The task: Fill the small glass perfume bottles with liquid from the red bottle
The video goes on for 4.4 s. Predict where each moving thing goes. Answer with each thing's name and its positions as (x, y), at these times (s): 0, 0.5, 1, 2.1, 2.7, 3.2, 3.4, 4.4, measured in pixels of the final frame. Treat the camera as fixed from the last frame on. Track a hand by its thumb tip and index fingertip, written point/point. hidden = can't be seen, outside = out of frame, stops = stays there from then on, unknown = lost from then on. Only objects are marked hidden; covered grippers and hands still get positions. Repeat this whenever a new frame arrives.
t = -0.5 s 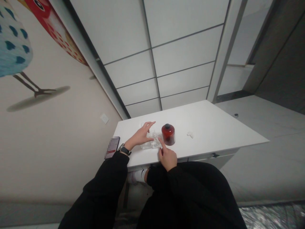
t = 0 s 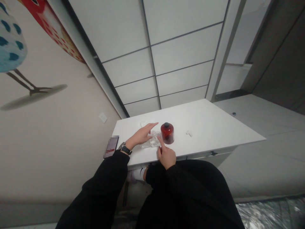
white spray pump with tube: (153, 133) (151, 127) (149, 125) (150, 127) (140, 114) (150, 121) stops
left hand: (153, 137)/(159, 123) (153, 129)/(153, 125) (151, 128)/(152, 124) (151, 128)/(154, 123) (142, 115)/(143, 111) (150, 119)/(151, 119) (149, 119)/(150, 117) (162, 127)/(166, 120)
right hand: (160, 148)/(159, 137) (160, 148)/(159, 137) (160, 148)/(160, 137) (160, 148)/(159, 137) (160, 149)/(159, 137) (163, 145)/(159, 139) (165, 145)/(160, 140) (168, 127)/(168, 121)

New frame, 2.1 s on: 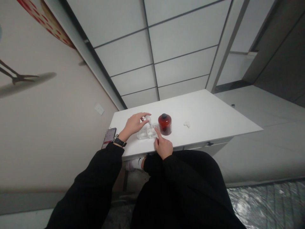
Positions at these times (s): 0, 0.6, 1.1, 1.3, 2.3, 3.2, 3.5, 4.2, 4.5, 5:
red bottle: (165, 124) (165, 124) (165, 124) (165, 124) (165, 125) (165, 127) (165, 126) (168, 127) (168, 127) (166, 132)
white spray pump with tube: (148, 118) (137, 106) (147, 113) stops
small black bottle cap: (164, 116) (164, 116) (164, 116) (164, 116) (164, 116) (164, 117) (162, 105) (164, 110) stops
left hand: (148, 120)/(151, 115) (139, 106)/(140, 102) (148, 111)/(149, 110) (147, 111)/(148, 109) (159, 118)/(164, 111) (162, 119)/(166, 118) (165, 109)/(164, 108) (162, 113)/(166, 113) (162, 113)/(168, 109) (143, 136)/(136, 122)
right hand: (157, 139)/(157, 128) (158, 140)/(156, 129) (160, 137)/(156, 130) (162, 137)/(157, 132) (165, 118)/(166, 113) (160, 126)/(165, 116) (160, 126)/(164, 116) (162, 129)/(166, 117) (162, 129)/(167, 117) (160, 136)/(164, 123)

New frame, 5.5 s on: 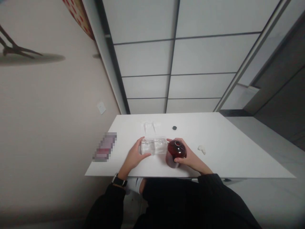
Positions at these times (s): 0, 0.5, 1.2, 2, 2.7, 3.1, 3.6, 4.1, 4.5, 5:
red bottle: (175, 153) (174, 153) (175, 154) (165, 161) (168, 155) (167, 155) (170, 156) (166, 155) stops
left hand: (149, 153)/(144, 138) (149, 153)/(144, 137) (149, 153)/(144, 137) (149, 152)/(143, 137) (151, 153)/(145, 137) (149, 154)/(143, 139) (153, 155)/(150, 134) (151, 155)/(152, 133) (150, 154)/(154, 133) (150, 153)/(155, 132)
right hand: (172, 161)/(172, 142) (170, 164)/(169, 142) (171, 169)/(169, 145) (162, 178)/(157, 151) (164, 168)/(161, 146) (165, 169)/(161, 146) (168, 173)/(163, 148) (162, 169)/(160, 145) (160, 168)/(159, 144) (159, 168)/(159, 144)

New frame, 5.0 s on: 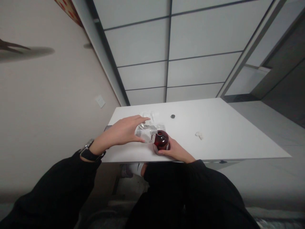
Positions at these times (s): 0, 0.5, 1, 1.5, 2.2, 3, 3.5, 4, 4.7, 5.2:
left hand: (146, 140)/(150, 121) (145, 140)/(151, 120) (144, 139)/(151, 118) (143, 138)/(151, 118) (143, 137)/(153, 117) (144, 137)/(153, 118) (144, 136)/(153, 117) stops

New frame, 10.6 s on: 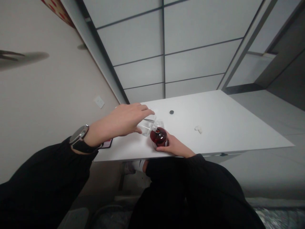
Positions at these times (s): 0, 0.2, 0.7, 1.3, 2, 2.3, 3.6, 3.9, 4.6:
clear square glass bottle: (147, 125) (147, 124) (148, 124) (149, 124) (150, 124) (151, 124) (154, 126) (155, 126) (157, 127)
left hand: (142, 129)/(152, 116) (142, 129)/(152, 115) (142, 128)/(154, 116) (143, 128)/(155, 115) (144, 127)/(157, 116) (146, 127)/(158, 115) (148, 127)/(159, 122) unknown

